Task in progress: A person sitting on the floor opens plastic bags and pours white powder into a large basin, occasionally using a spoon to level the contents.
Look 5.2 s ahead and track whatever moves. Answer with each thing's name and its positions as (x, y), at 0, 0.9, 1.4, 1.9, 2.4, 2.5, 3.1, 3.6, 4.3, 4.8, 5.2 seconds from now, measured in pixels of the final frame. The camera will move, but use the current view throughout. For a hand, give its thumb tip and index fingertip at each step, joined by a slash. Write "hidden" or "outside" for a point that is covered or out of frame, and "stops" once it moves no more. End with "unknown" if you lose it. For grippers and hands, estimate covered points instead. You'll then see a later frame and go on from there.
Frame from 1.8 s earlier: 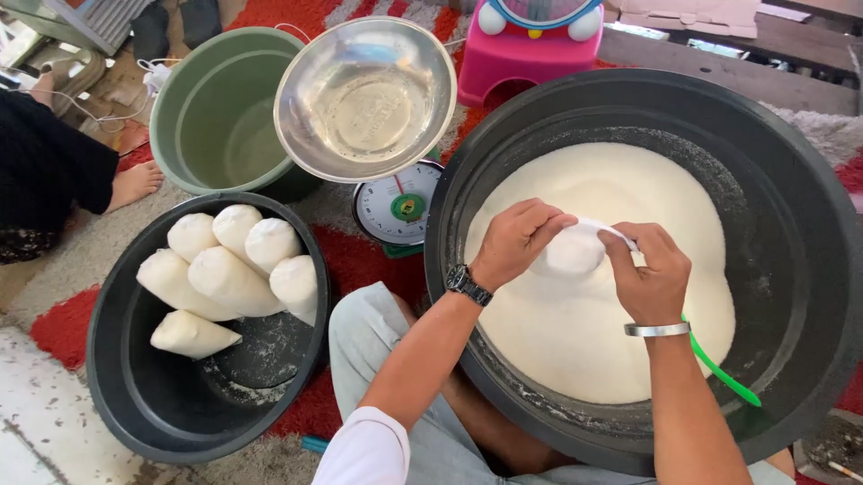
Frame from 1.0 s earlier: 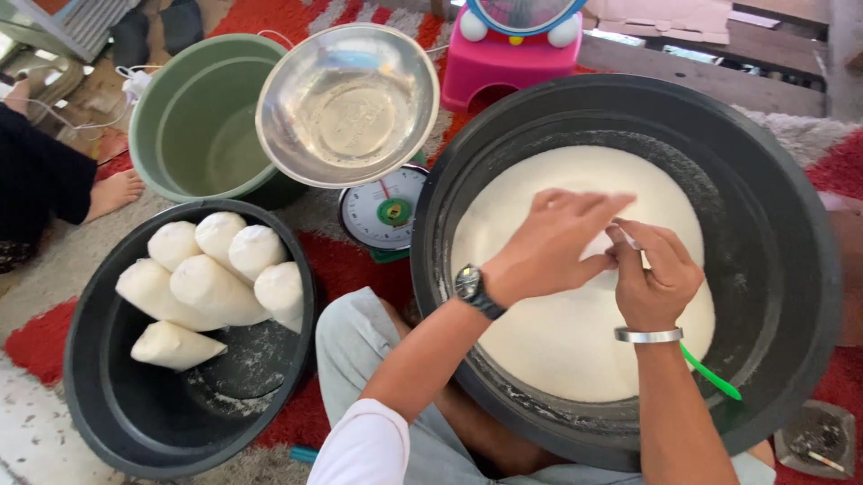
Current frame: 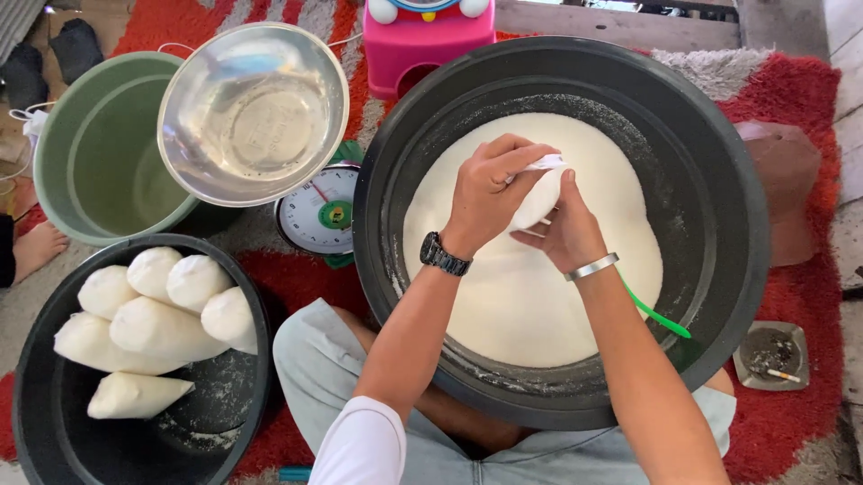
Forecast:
clear plastic bag of white powder: (538, 197) (571, 175) (580, 174) (584, 178) (587, 177) (588, 176) (586, 178) (583, 164) (580, 146) stops
left hand: (547, 160)/(558, 150) (495, 152)/(494, 144) (499, 157)/(502, 150) (500, 160)/(503, 153) (502, 159)/(505, 152) (501, 158)/(504, 151) (499, 158)/(502, 151) (492, 155)/(496, 149) stops
right hand: (575, 166)/(528, 183) (629, 157)/(639, 148) (646, 155)/(650, 152) (659, 159)/(648, 162) (666, 158)/(654, 161) (667, 158)/(655, 161) (665, 159)/(661, 159) (661, 138)/(661, 141) (658, 103)/(667, 101) (659, 97)/(667, 97) (659, 92)/(669, 90)

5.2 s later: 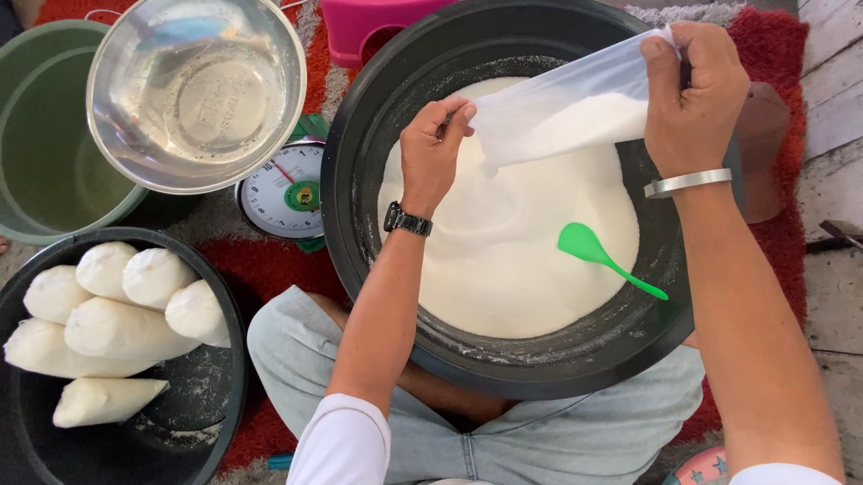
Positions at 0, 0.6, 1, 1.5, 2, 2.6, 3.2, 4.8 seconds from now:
clear plastic bag of white powder: (566, 105) (567, 109) (565, 106) (559, 104) (550, 109) (527, 84) (493, 123) hidden
left hand: (470, 113)/(473, 108) (469, 116)/(471, 106) (469, 116)/(471, 107) (465, 125)/(469, 113) (471, 139)/(476, 130) (482, 134)/(474, 150) (466, 150)/(485, 142) (15, 359)/outside
right hand: (652, 42)/(663, 39) (638, 51)/(650, 52) (640, 43)/(653, 80) (603, 31)/(640, 57) (563, 32)/(608, 49) (577, 62)/(573, 49) (552, 165)/(569, 122) unknown

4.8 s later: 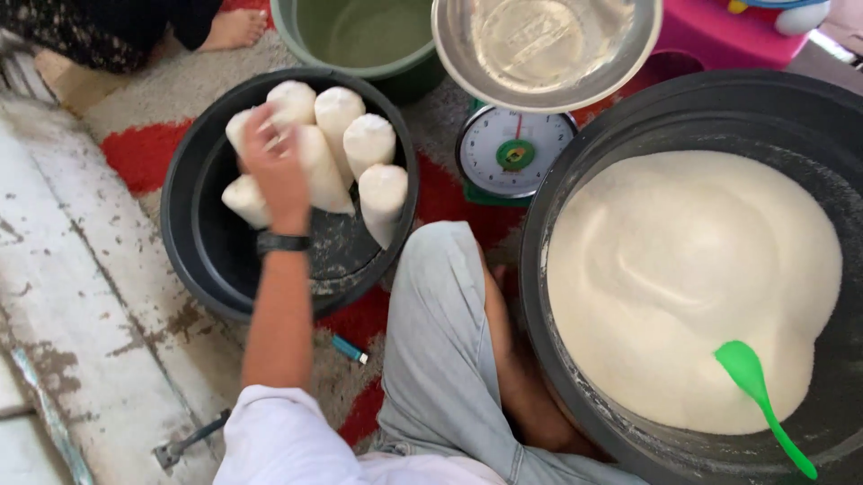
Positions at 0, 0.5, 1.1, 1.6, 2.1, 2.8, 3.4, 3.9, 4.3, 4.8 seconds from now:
clear plastic bag of white powder: (247, 201) (280, 200) (246, 156) (549, 166) (640, 191) (631, 193) (632, 197) stops
green plastic spoon: (759, 395) (759, 395) (759, 395) (780, 367) (830, 268) (781, 304) (840, 239) (763, 285) (763, 294) (780, 275)
left hand: (296, 130)/(272, 105) (297, 192)/(255, 180) (270, 156)/(237, 134) (618, 207)/(614, 132) (695, 207)/(688, 159) (688, 210)/(678, 159) (691, 217)/(680, 166) (691, 215)/(685, 163) (695, 222)/(692, 170) (698, 226)/(696, 175)

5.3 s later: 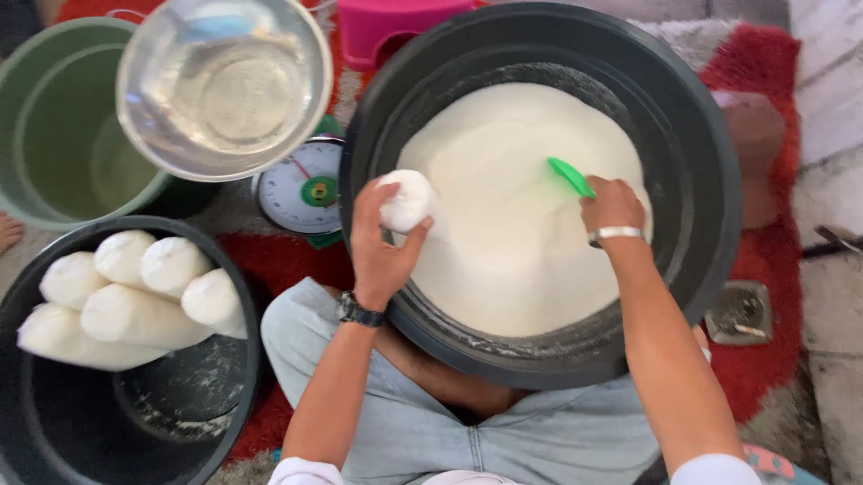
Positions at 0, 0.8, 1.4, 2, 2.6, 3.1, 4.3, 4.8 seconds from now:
clear plastic bag of white powder: (407, 201) (508, 205) (498, 205) stops
green plastic spoon: (580, 185) (556, 218) stops
left hand: (433, 219)/(394, 184) (499, 206)/(506, 188) (489, 193)/(490, 194) (481, 187)/(483, 177) (481, 190)/(485, 191) (484, 194)/(489, 192) (479, 189)/(483, 187) (475, 186)/(487, 180)
right hand: (590, 198)/(585, 184) (491, 239)/(511, 184) (478, 233)/(493, 179) (490, 207)/(495, 178) (499, 195)/(496, 186) (506, 192)/(503, 190) (512, 184)/(513, 178) (499, 199)/(501, 192)

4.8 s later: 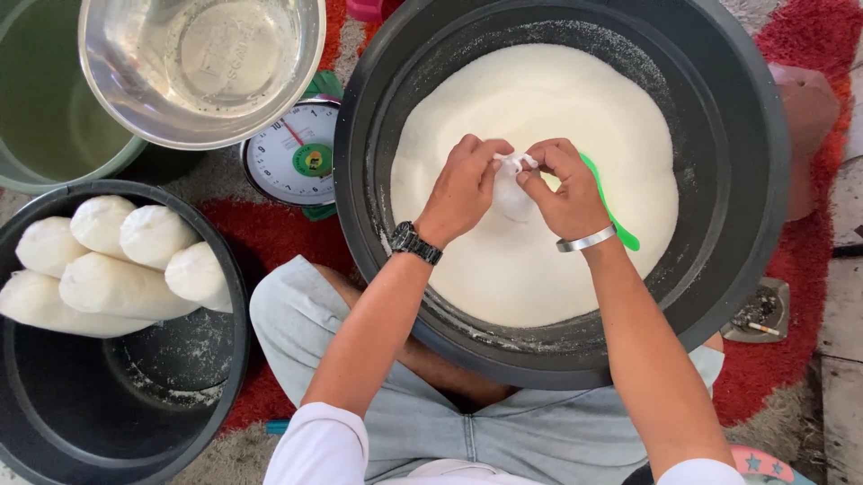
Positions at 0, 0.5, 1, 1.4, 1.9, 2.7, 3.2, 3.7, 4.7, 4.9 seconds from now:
clear plastic bag of white powder: (512, 187) (513, 187) (514, 191) (515, 193) (529, 187) (539, 173) (566, 167) (564, 176) (599, 138) (613, 139)
left hand: (494, 160)/(508, 154) (486, 161)/(506, 146) (504, 163)/(502, 157) (510, 161)/(517, 157) (514, 177)/(527, 162) (515, 157)/(517, 153) (565, 183)/(581, 147) (580, 152)/(583, 148) (512, 116)/(515, 109) (517, 117)/(521, 109)
right hand: (519, 176)/(523, 169) (553, 152)/(550, 148) (525, 167)/(525, 165) (516, 177)/(534, 159) (545, 160)/(545, 160) (585, 137)/(585, 146) (576, 144)/(580, 148) (647, 120)/(628, 123) (659, 110)/(664, 122) (676, 121)/(683, 124)

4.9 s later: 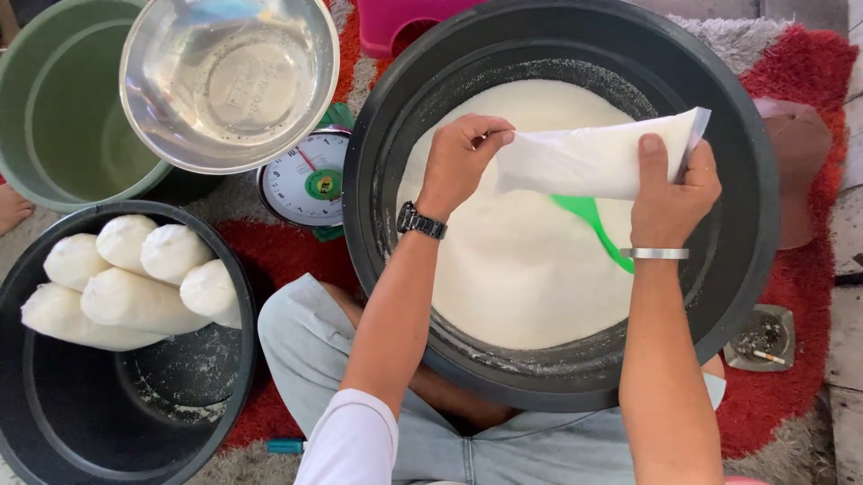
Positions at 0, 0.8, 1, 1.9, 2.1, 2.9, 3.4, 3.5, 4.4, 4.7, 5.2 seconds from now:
left hand: (508, 139)/(511, 132) (505, 140)/(511, 135) (505, 141)/(510, 135) (503, 147)/(507, 142) (502, 148)/(503, 145) (505, 151)/(506, 150) (503, 151)/(507, 150) (503, 151)/(507, 150) (499, 147)/(503, 144) stops
right hand: (653, 143)/(660, 145) (690, 139)/(668, 152) (689, 139)/(674, 168) (698, 142)/(681, 154) (696, 140)/(678, 152) (695, 140)/(677, 149) (700, 139)/(678, 150) (700, 141)/(682, 149) (687, 137)/(681, 145) (685, 123)/(682, 136) (673, 96)/(688, 102)

